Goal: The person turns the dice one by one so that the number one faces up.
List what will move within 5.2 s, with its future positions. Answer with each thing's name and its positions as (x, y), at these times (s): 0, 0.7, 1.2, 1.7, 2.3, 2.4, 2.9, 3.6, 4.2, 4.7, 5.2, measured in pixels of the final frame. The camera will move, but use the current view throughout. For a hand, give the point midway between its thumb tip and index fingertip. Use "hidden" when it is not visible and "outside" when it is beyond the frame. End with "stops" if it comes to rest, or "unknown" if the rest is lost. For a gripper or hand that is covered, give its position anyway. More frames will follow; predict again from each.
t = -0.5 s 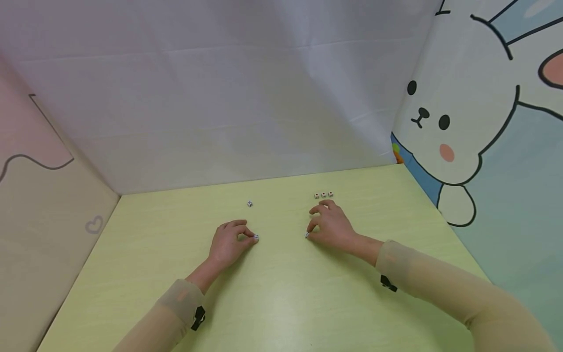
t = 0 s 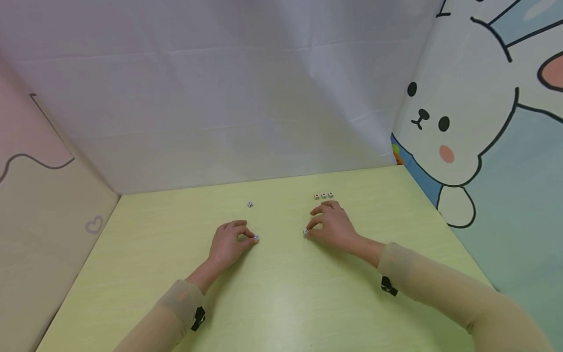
small white die: (305, 232) (304, 223) (306, 220) (302, 228) (301, 236) (301, 236) (304, 237) (304, 238) (305, 236) (317, 215) (333, 188)
right hand: (306, 233) (305, 224) (307, 220) (305, 227) (304, 239) (304, 239) (306, 238) (304, 239) (304, 237) (317, 217) (335, 189)

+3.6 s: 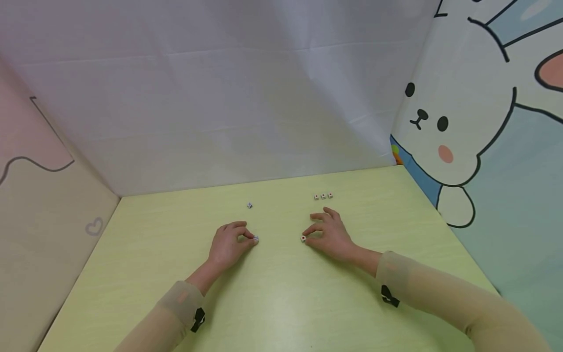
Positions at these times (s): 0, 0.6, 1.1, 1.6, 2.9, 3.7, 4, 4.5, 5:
small white die: (304, 239) (304, 237) (316, 216) (332, 189) (339, 189) (336, 193) stops
right hand: (304, 240) (303, 238) (317, 218) (334, 190) (340, 188) (337, 192) (338, 193) (340, 188) (344, 184)

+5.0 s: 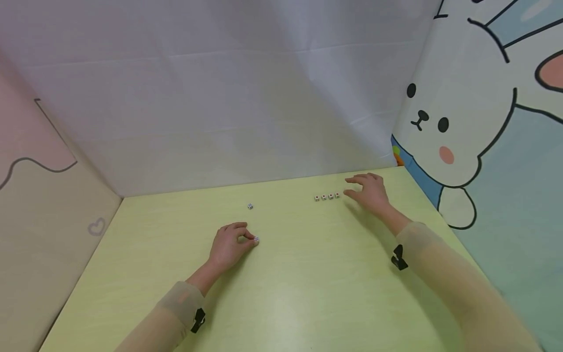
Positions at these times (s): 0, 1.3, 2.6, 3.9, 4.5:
small white die: (250, 206) (250, 206) (250, 206) (256, 201) (277, 193)
right hand: (345, 186) (292, 216) (251, 203) (254, 200) (276, 194)

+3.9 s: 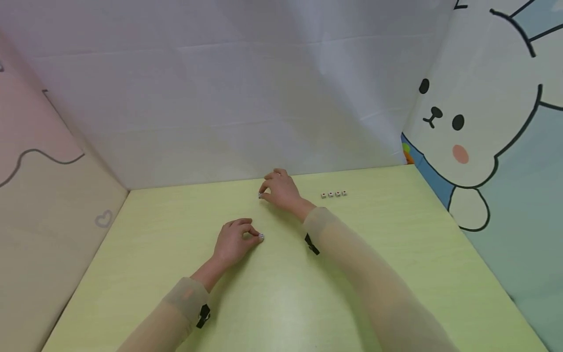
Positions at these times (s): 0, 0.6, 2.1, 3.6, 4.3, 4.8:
small white die: (261, 197) (283, 190) (320, 232) (318, 237) stops
right hand: (259, 196) (282, 191) (320, 232) (320, 235) stops

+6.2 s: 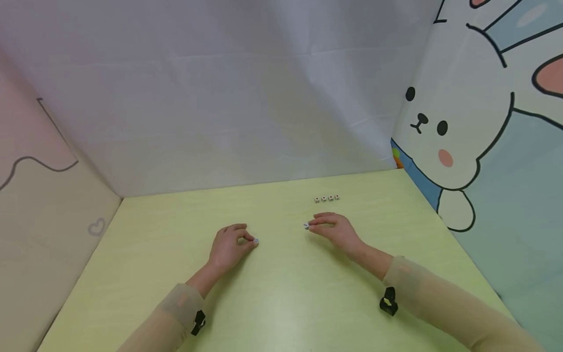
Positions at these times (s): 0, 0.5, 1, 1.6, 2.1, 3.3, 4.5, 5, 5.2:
small white die: (306, 226) (306, 237) (308, 241) (312, 242) (312, 241) (312, 242) (310, 234) (310, 238) (310, 239)
right hand: (308, 227) (309, 237) (309, 242) (314, 243) (316, 238) (312, 241) (312, 235) (311, 239) (311, 240)

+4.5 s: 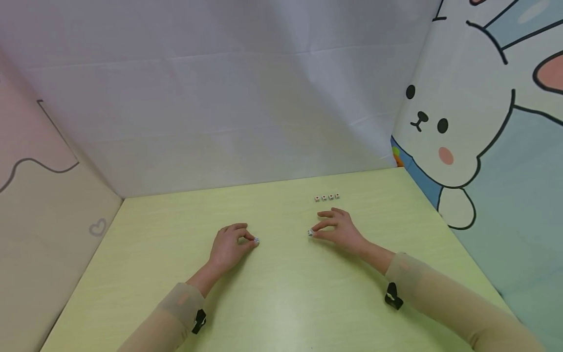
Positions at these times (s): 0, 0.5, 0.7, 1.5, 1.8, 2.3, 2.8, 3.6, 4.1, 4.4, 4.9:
small white die: (311, 233) (311, 237) (311, 237) (313, 239) (313, 238) (313, 239) (313, 238) (312, 228) (307, 217) (308, 219) (311, 234)
right hand: (312, 233) (312, 237) (312, 239) (315, 239) (318, 235) (316, 237) (314, 238) (312, 230) (309, 217) (310, 220) (313, 235)

